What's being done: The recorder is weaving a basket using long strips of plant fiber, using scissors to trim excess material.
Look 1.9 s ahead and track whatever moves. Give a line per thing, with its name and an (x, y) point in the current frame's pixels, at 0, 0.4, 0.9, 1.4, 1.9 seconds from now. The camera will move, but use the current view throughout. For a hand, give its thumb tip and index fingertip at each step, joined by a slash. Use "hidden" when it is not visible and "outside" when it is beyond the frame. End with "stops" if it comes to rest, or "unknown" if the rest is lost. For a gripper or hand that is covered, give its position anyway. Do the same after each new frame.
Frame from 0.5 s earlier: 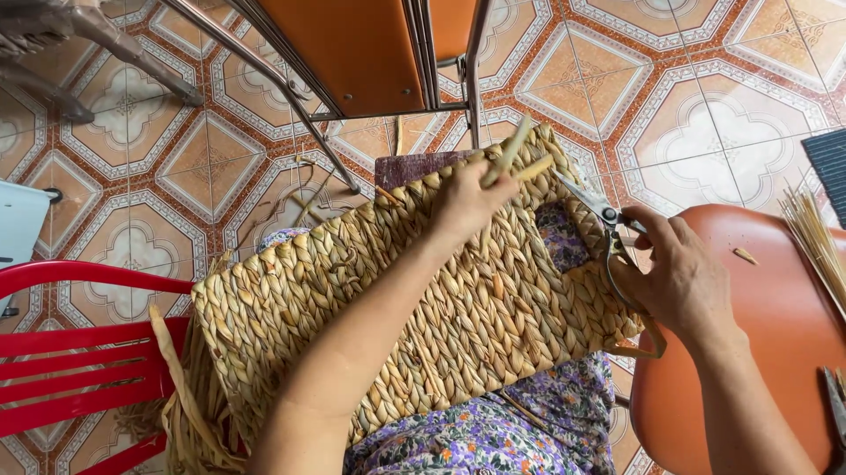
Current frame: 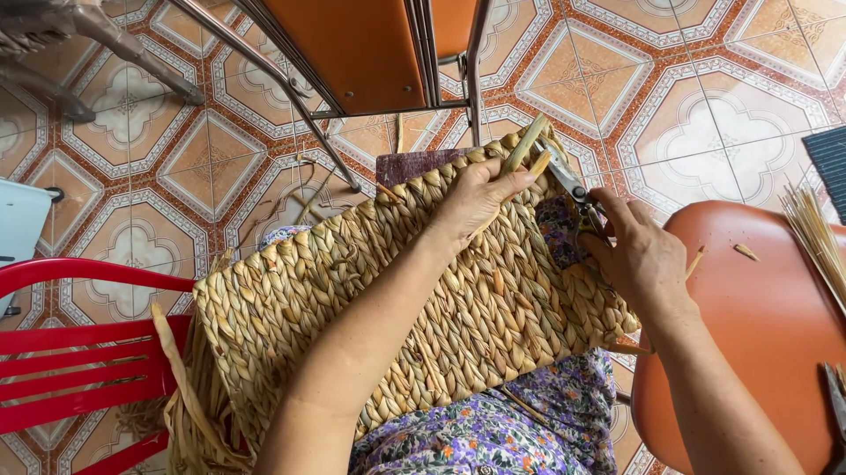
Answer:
metal scissors with shiny blades: (579, 197) (639, 237) (705, 444) (686, 392) (632, 307)
bunch of plant fiber offcuts: (524, 149) (511, 157) (651, 280) (616, 194) (631, 204)
woven fiber basket: (410, 294) (417, 299) (413, 272) (411, 285) (411, 285)
left hand: (530, 179)/(533, 179) (514, 168)/(519, 167) (638, 289)/(633, 266) (614, 222)/(604, 234) (620, 231)/(621, 236)
right hand: (583, 239)/(595, 198) (641, 259)/(657, 222) (685, 457)/(729, 419) (652, 417)/(681, 363) (628, 355)/(647, 308)

